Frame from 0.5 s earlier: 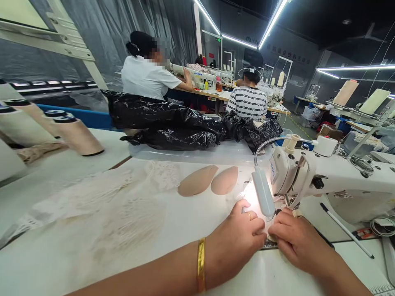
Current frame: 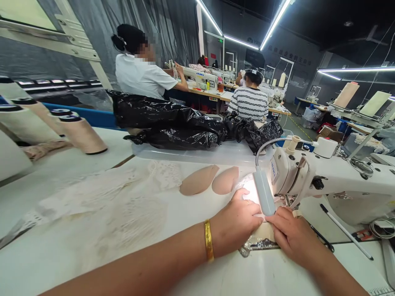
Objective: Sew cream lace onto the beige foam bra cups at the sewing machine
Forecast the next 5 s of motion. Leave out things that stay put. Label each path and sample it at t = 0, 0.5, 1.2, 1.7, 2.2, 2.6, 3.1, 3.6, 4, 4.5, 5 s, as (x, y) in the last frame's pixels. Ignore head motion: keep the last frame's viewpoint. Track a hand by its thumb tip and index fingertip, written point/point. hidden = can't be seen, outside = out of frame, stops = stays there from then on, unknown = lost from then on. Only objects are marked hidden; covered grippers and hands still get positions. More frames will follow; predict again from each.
cream lace piece: (127, 224) (127, 224) (158, 270) outside (216, 270) (215, 270) (216, 280) outside (222, 211) (240, 214) (234, 212)
beige foam bra cup: (225, 181) (225, 181) (225, 181) (225, 181) (230, 177) (229, 179) (212, 226) outside (220, 226) (253, 220) (251, 214)
left hand: (254, 222)/(251, 228) (251, 226)/(253, 224) outside (154, 245)/(148, 270) (232, 186)/(231, 181) (231, 186)/(227, 184) (198, 226)/(195, 229) outside/(232, 252) (199, 228)/(198, 239) (240, 226)/(240, 237) (248, 227)/(252, 232)
right hand: (279, 227)/(269, 231) (278, 221)/(270, 221) outside/(235, 248) outside (241, 227)/(244, 240) (236, 232)/(239, 244) (248, 223)/(241, 239) (224, 292)/outside (257, 243)/(230, 245) (275, 227)/(259, 231) (274, 230)/(260, 227)

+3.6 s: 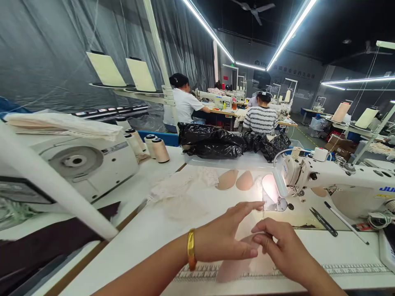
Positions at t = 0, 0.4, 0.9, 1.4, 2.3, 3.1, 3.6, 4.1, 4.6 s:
cream lace piece: (254, 251) (250, 198) (259, 207) (254, 205) (251, 196) (258, 195) (253, 210) (248, 240) (248, 244)
beige foam bra cup: (242, 259) (253, 201) (270, 208) (268, 203) (266, 198) (266, 199) (261, 214) (250, 249) (255, 245)
left hand: (253, 255)/(260, 218) (240, 202)/(240, 209) (261, 212)/(261, 219) (266, 212)/(270, 217) (273, 209)/(272, 208) (269, 204)/(271, 206) (268, 244)/(275, 234) (249, 231)/(256, 222) (243, 223)/(248, 222)
right hand: (258, 235)/(254, 241) (275, 212)/(260, 210) (286, 213)/(275, 216) (285, 215)/(275, 213) (288, 213)/(279, 213) (287, 213)/(277, 208) (271, 211)/(270, 201) unknown

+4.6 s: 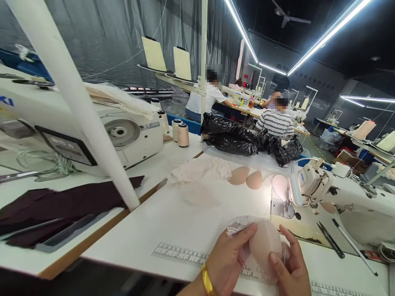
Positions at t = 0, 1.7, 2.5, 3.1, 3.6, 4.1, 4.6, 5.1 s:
cream lace piece: (254, 243) (294, 267) (287, 249) (286, 246) (283, 232) (283, 233) (284, 225) (281, 222)
beige foam bra cup: (265, 245) (295, 269) (286, 229) (287, 226) (283, 215) (281, 210) (280, 202) (278, 199)
left hand: (260, 221)/(260, 221) (284, 279)/(280, 280) (266, 242)/(277, 244) (266, 238)/(276, 240) (268, 221)/(273, 224) unknown
right hand: (275, 251)/(279, 227) (291, 255)/(285, 250) (296, 223)/(286, 220) (296, 221)/(287, 222) (299, 222)/(289, 228) (301, 222)/(292, 224) (304, 215)/(298, 216) (296, 221)/(291, 215)

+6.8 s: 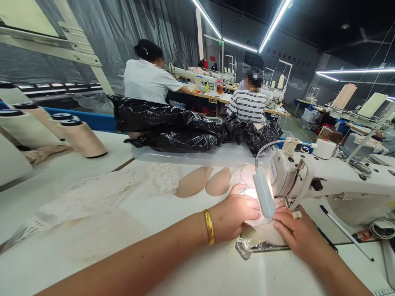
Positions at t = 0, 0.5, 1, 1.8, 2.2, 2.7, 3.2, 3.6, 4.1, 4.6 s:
beige foam cup with cream lace: (248, 174) (248, 174) (248, 174) (248, 174) (248, 174) (248, 174) (248, 165) (221, 220) (233, 207) (236, 205)
cream lace piece: (254, 210) (254, 209) (252, 208) (253, 210) (252, 206) (248, 189) stops
beige foam bra cup: (256, 210) (256, 213) (254, 214) (258, 220) (257, 215) (250, 191) stops
left hand: (246, 221)/(256, 228) (246, 222)/(256, 227) (242, 227)/(258, 227) (256, 236)/(249, 239) (257, 233)/(249, 238) (252, 205)/(254, 211) (249, 164)/(245, 157) (223, 250)/(235, 254) (247, 238)/(256, 235) (250, 232)/(256, 231)
right hand: (279, 222)/(271, 222) (284, 213)/(280, 212) (284, 214)/(281, 213) (275, 240)/(269, 245) (274, 233)/(268, 239) (274, 224)/(267, 220) (276, 222)/(269, 222) (275, 223)/(268, 220) (274, 227)/(264, 226) (274, 226)/(263, 221)

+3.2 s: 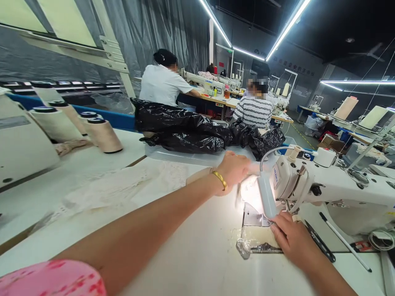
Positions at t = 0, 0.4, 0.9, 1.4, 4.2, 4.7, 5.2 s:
beige foam cup with cream lace: (253, 169) (226, 217) (237, 207) (240, 206) hidden hidden hidden
black thread snips: (320, 241) (320, 241) (320, 241) (320, 241) (279, 285) (214, 280) (308, 247)
cream lace piece: hidden hidden hidden hidden outside outside (180, 232)
sheer cream lace piece: hidden hidden hidden hidden outside outside (139, 291)
left hand: (252, 167)/(249, 161) (224, 249)/(235, 254) (247, 240)/(256, 238) (250, 234)/(256, 234) (182, 274)/(214, 198) (190, 289)/(224, 210) (161, 216)/(198, 198)
right hand: (275, 226)/(269, 226) (275, 227)/(268, 224) (273, 231)/(264, 229) (274, 229)/(263, 224) (262, 293)/(263, 270) (226, 275)/(230, 279) (308, 255)/(310, 240)

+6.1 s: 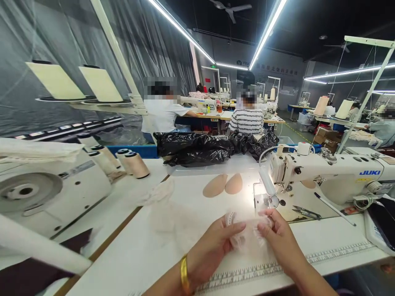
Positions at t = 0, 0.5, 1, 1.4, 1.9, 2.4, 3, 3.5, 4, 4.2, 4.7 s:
beige foam bra cup: (234, 184) (234, 184) (237, 194) (245, 228) (245, 207) (261, 206) (262, 208) (261, 207) (258, 200) (259, 200) (259, 197)
cream lace piece: (247, 233) (241, 245) (243, 240) (243, 254) (245, 210) (252, 200) (253, 202) (244, 202) (243, 195) (244, 194) (247, 191)
left hand: (250, 224)/(253, 216) (242, 207)/(236, 208) (242, 188)/(238, 193) (243, 234)/(246, 219) (231, 207)/(231, 212) (253, 218)/(255, 224) (257, 214)/(259, 222) (265, 216)/(263, 216) (265, 212)/(264, 209) (265, 210)/(264, 208) (264, 205)/(264, 206)
right hand: (260, 221)/(259, 217) (261, 213)/(260, 230) (265, 208)/(261, 220) (254, 227)/(254, 227) (267, 210)/(258, 211) (274, 214)/(267, 221) (282, 214)/(268, 215) (280, 213)/(268, 212) stops

